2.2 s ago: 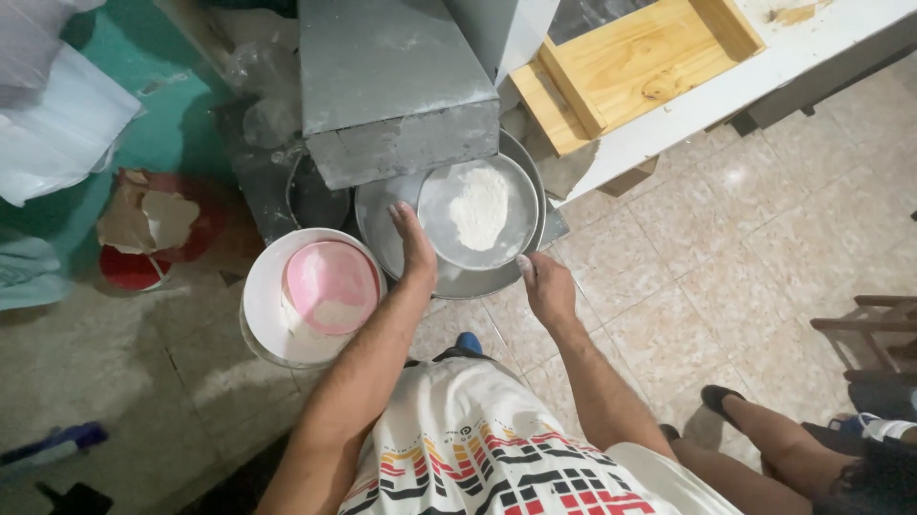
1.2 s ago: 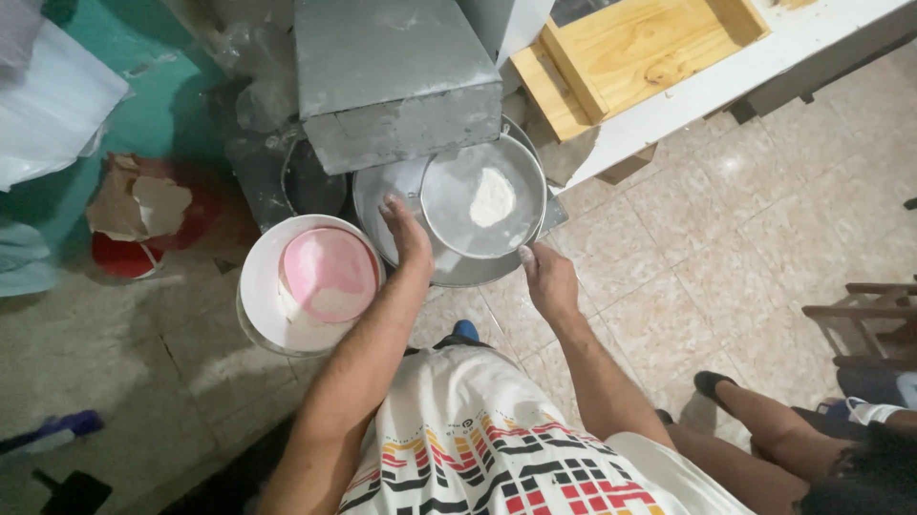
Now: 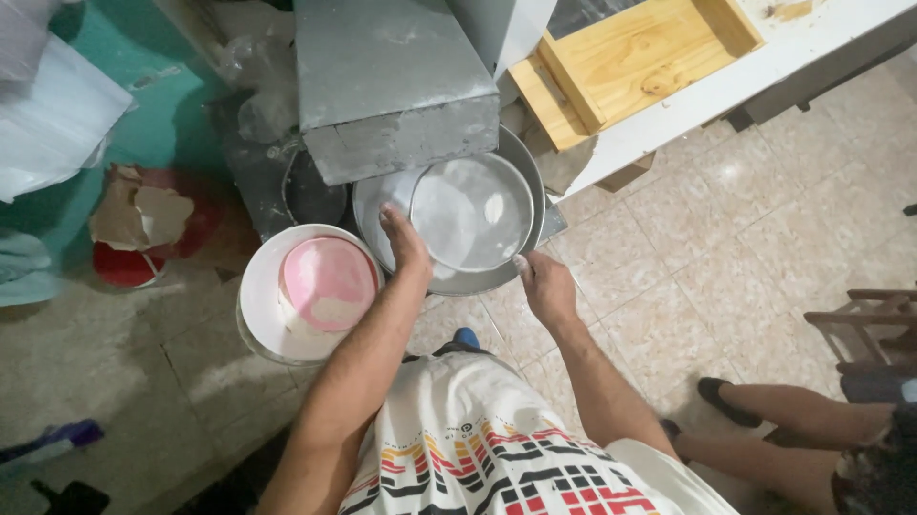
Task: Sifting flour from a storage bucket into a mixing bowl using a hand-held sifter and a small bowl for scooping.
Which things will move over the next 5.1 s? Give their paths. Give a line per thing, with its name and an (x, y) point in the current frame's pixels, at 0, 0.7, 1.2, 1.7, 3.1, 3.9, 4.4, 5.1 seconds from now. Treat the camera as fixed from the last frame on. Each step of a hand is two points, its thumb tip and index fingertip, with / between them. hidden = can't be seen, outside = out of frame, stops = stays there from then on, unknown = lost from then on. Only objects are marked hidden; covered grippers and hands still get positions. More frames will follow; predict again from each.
round metal mesh sifter: (471, 212) (467, 215) (469, 216) (443, 251) outside (149, 432) (119, 359) (129, 267)
small pink bowl: (330, 283) (330, 283) (330, 283) (330, 283) (330, 283) (330, 283) (330, 283) (348, 315)
left hand: (383, 204)/(385, 222) (383, 202)/(386, 219) (381, 202)/(385, 217) (329, 381)/(345, 354) outside (288, 484)/(287, 468) (247, 413)/(252, 400) (200, 351)/(209, 343)
right hand: (520, 263)/(526, 275) (520, 261)/(524, 268) (517, 267)/(521, 274) (505, 287)/(504, 298) outside (249, 495)/(242, 500) (340, 274)/(317, 262) (353, 273)/(341, 269)

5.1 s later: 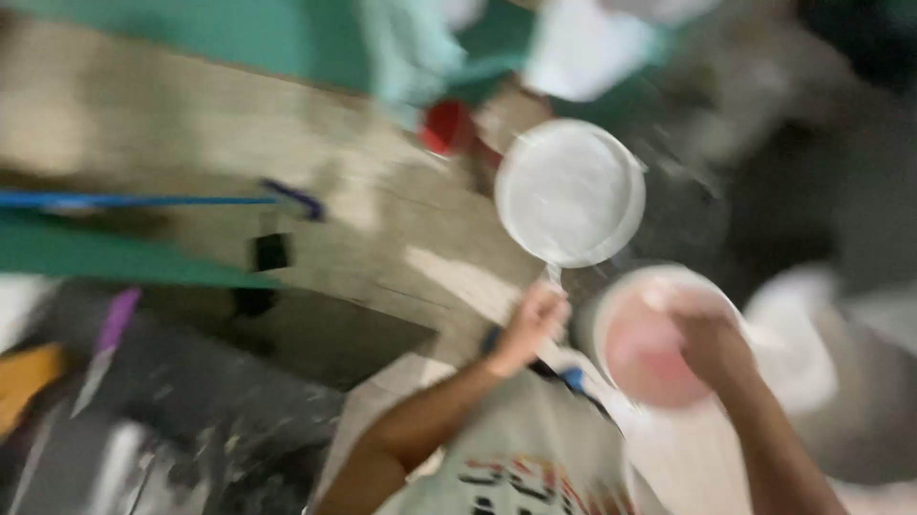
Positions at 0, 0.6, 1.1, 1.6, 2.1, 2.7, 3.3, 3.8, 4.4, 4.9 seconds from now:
round metal mesh sifter: (569, 193) (632, 186) (638, 184) (648, 186) (656, 189) (668, 139) (677, 135) (636, 130) (609, 218) (681, 317)
small pink bowl: (655, 351) (639, 326) (633, 327) (645, 317) (631, 343) (640, 284) (652, 279) (692, 293) (744, 335) outside
white plastic flour bucket: (666, 336) (663, 323) (659, 326) (662, 329) (659, 336) (665, 284) (669, 278) stops
left hand: (565, 301)/(563, 294) (611, 299)/(604, 266) (613, 293)/(607, 273) (620, 288)/(615, 274) (621, 286)/(620, 276) (624, 238)/(633, 226) (627, 240)/(625, 230) (593, 241)/(592, 235) (574, 328)/(578, 326) (649, 442)/(645, 428)
right hand: (697, 326)/(679, 308) (648, 338)/(677, 319) (646, 338)/(635, 314) (643, 327)/(630, 317) (665, 355)/(678, 348) (678, 293)/(681, 292) (690, 295)/(697, 292) (739, 327)/(749, 316) (818, 384)/(808, 359) outside

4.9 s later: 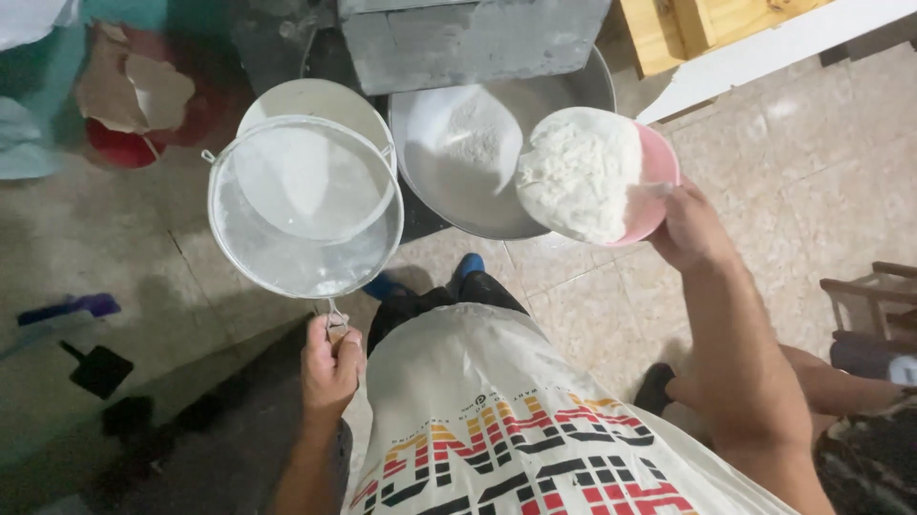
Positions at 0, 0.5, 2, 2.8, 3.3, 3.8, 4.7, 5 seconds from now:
round metal mesh sifter: (305, 207) (462, 188) (508, 168) (519, 167) (505, 165) (525, 161) (532, 148) (530, 145)
small pink bowl: (596, 176) (624, 162) (547, 142) (412, 165) (337, 175) stops
left hand: (354, 335)/(350, 324) (439, 299)/(435, 284) (481, 245)/(483, 231) (484, 248)/(487, 237) (474, 245)/(482, 247) (518, 257)/(522, 251) (409, 265)/(414, 256) (408, 237)/(414, 228)
right hand: (638, 185)/(624, 161) (677, 174)/(662, 151) (585, 173)/(580, 128) (463, 201)/(440, 158) (426, 219)/(420, 199) (541, 220)/(533, 211) (585, 191)/(591, 175) (588, 187)/(587, 166)

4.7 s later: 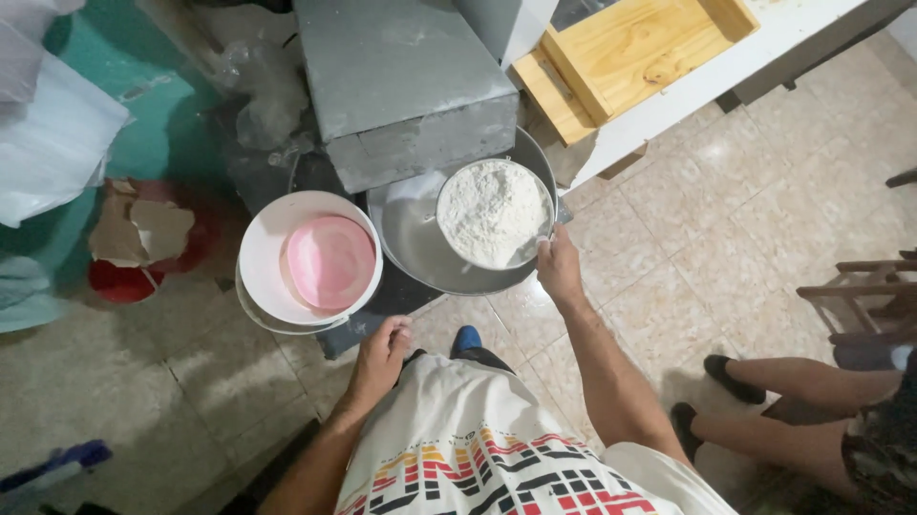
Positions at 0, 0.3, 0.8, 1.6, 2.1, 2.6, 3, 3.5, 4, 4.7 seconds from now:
left hand: (405, 329)/(409, 321) (401, 304)/(406, 295) (428, 235)/(434, 251) (433, 245)/(433, 261) (388, 286)/(395, 285) (378, 303)/(388, 303) (373, 305)/(384, 306) stops
right hand: (547, 239)/(549, 226) (547, 234)/(543, 218) (545, 221)/(540, 206) (538, 195)/(535, 183) (544, 191)/(539, 178) (545, 188)/(539, 176) (546, 191)/(539, 183) (546, 190)/(539, 180) (550, 198)/(545, 189) (555, 193)/(548, 186)

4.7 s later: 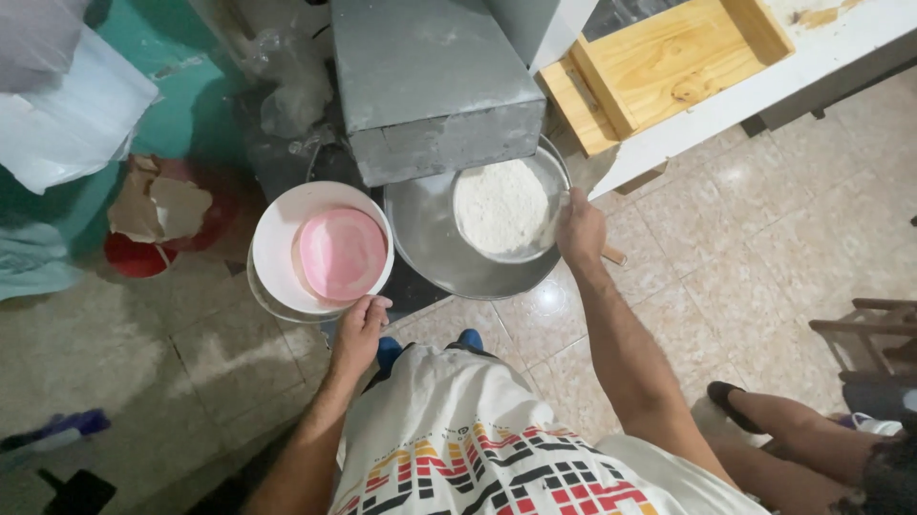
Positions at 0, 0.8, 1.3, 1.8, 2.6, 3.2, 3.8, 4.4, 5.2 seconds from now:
left hand: (380, 298)/(391, 300) (383, 294)/(395, 297) (394, 290)/(404, 293) (447, 241)/(438, 245) (423, 210)/(421, 216) (419, 203)/(414, 206) (424, 201)/(420, 203) stops
right hand: (575, 201)/(568, 192) (579, 204)/(573, 195) (575, 206)/(570, 200) (560, 209)/(555, 198) (561, 286)/(556, 259) (549, 294)/(550, 268) (552, 291)/(554, 265) (550, 297)/(549, 269) (549, 295)/(548, 270)

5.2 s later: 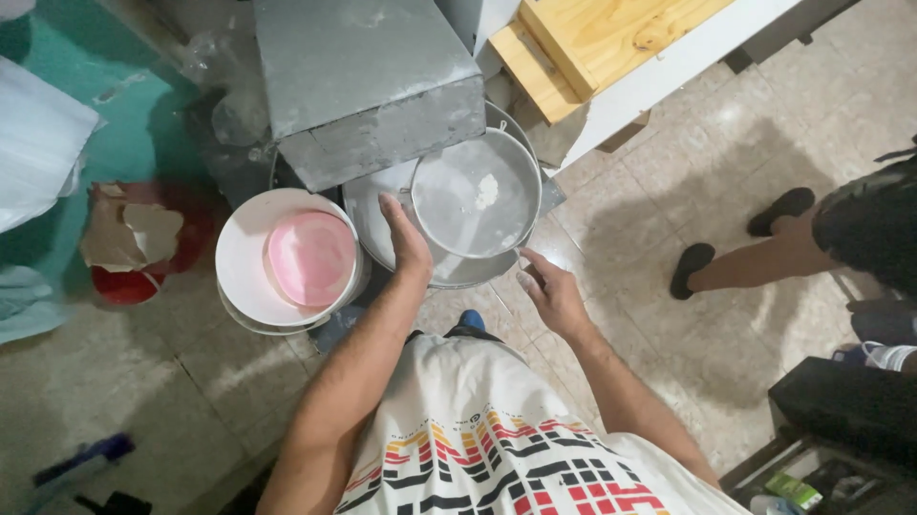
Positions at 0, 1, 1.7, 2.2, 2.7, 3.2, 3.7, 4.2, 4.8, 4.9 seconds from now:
round metal mesh sifter: (476, 193) (471, 200) (475, 195) (483, 194) (480, 205) (447, 241) (276, 480) outside outside outside
left hand: (381, 199)/(383, 197) (382, 198)/(387, 196) (386, 199)/(388, 196) (390, 201)/(391, 198) (400, 211)/(402, 208) (364, 275)/(370, 243) outside outside outside outside
right hand: (522, 279)/(518, 254) (521, 283)/(518, 256) (523, 283)/(520, 255) (527, 284)/(525, 256) (532, 290)/(527, 263) (517, 314)/(510, 289) (415, 476)/(391, 455) outside outside outside

